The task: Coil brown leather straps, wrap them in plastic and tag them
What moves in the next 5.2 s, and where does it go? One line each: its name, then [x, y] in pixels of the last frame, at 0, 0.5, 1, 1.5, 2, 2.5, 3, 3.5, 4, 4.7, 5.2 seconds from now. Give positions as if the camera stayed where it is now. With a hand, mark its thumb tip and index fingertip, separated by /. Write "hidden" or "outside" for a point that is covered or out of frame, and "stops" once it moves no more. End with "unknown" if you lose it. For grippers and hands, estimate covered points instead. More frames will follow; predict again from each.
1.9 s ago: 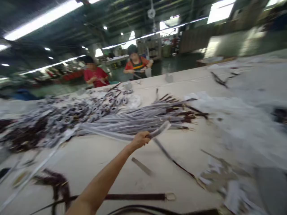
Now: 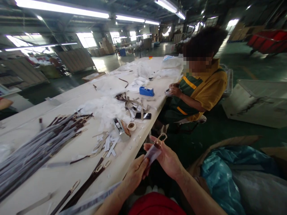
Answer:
brown leather strap in plastic sleeve: [112, 189] [122, 183] [137, 173] [137, 172] [125, 179] [129, 174] [123, 167] [125, 182] [109, 192] [112, 188] [112, 178]
left hand: [150, 157]/[149, 168] [123, 191]/[121, 192] [113, 194]/[108, 201] [95, 205]/[93, 209] [109, 195]/[110, 197] [102, 194]/[113, 196] [100, 184]/[111, 182] [121, 198]/[120, 195] [112, 178]/[108, 200] [113, 179]/[112, 200] [112, 176]/[108, 176]
right hand: [160, 144]/[150, 141] [190, 125]/[188, 128] [160, 142]/[161, 144] [155, 148]/[157, 150] [133, 160]/[135, 164] [142, 153]/[143, 156] [133, 154]/[136, 161] unknown

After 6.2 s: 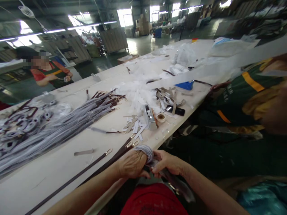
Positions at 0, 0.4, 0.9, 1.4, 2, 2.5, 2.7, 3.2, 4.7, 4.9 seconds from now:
brown leather strap in plastic sleeve: [149, 158] [144, 170] [145, 149] [144, 152] [148, 162] [144, 162] [145, 159] [143, 163] [137, 175] [134, 177]
left hand: [153, 173]/[147, 164] [145, 162]/[143, 183] [143, 142]/[148, 150] [145, 149]/[148, 152] [142, 170]/[142, 167] [144, 159]/[142, 157] [145, 155]/[143, 153] [148, 170]/[150, 157] [139, 177]/[141, 176] [135, 179]/[137, 179]
right hand: [154, 176]/[144, 161] [152, 162]/[146, 161] [152, 148]/[144, 151] [148, 151]/[145, 155] [146, 164]/[140, 161] [148, 159]/[149, 149] [153, 153]/[150, 147] [143, 160]/[141, 154] [146, 174]/[139, 168] [143, 175]/[137, 170]

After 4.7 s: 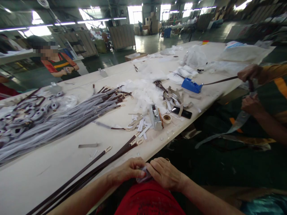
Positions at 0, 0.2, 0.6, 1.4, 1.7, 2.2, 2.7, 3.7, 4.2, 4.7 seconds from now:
brown leather strap in plastic sleeve: [144, 174] [141, 175] [136, 177] [124, 154] [120, 152] [118, 151] [124, 147] [162, 169] [168, 173] [169, 170]
white paper tag strip: [145, 131] [145, 131] [145, 131] [145, 131] [145, 131] [147, 132] [131, 144] [171, 169] [178, 177] [171, 173]
left hand: [147, 176]/[148, 175] [144, 178]/[143, 179] [136, 171]/[142, 175] [120, 151]/[122, 159] [118, 149]/[119, 157] [115, 148]/[117, 155] [120, 143]/[123, 151] [160, 166]/[159, 168] [168, 175]/[162, 168] [171, 179]/[165, 171]
right hand: [153, 174]/[146, 167] [150, 174]/[143, 169] [141, 171]/[136, 167] [171, 123]/[168, 120] [160, 128]/[161, 132] [148, 129]/[149, 134] [140, 146]/[140, 147] [179, 172]/[172, 170] [184, 184]/[178, 176] [180, 178]/[179, 177]

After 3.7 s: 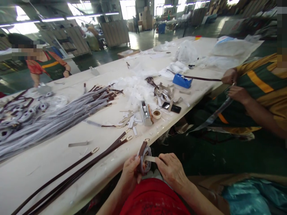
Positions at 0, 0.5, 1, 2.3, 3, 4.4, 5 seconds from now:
brown leather strap in plastic sleeve: [145, 159] [150, 164] [152, 160] [149, 163] [151, 165] [146, 165] [146, 157]
white paper tag strip: [151, 159] [158, 166] [152, 163] [156, 180] [149, 168] [148, 171] [144, 159]
left hand: [142, 157]/[143, 159] [149, 165]/[146, 159] [151, 168]/[149, 161] [149, 175]/[149, 162] [150, 174]/[148, 158] [146, 174]/[147, 161] [145, 163]/[148, 156]
right hand: [159, 161]/[154, 160] [164, 172]/[161, 165] [161, 167]/[162, 167] [159, 176]/[153, 174] [154, 170]/[150, 172] [152, 176]/[150, 173] [147, 162]/[150, 167]

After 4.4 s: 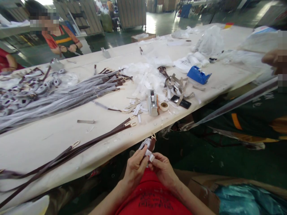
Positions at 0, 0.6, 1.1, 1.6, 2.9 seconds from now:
brown leather strap in plastic sleeve: [148, 150] [149, 143] [129, 133] [127, 131] [155, 144]
white paper tag strip: [150, 155] [147, 146] [129, 136] [125, 134] hidden
left hand: [147, 158]/[149, 147] [147, 148]/[150, 143] [129, 134]/[127, 132] [125, 131]/[124, 132] [158, 151]/[166, 144]
right hand: [152, 160]/[150, 157] [149, 147]/[151, 153] [157, 110]/[157, 111] [156, 109]/[156, 112] [154, 144]/[156, 152]

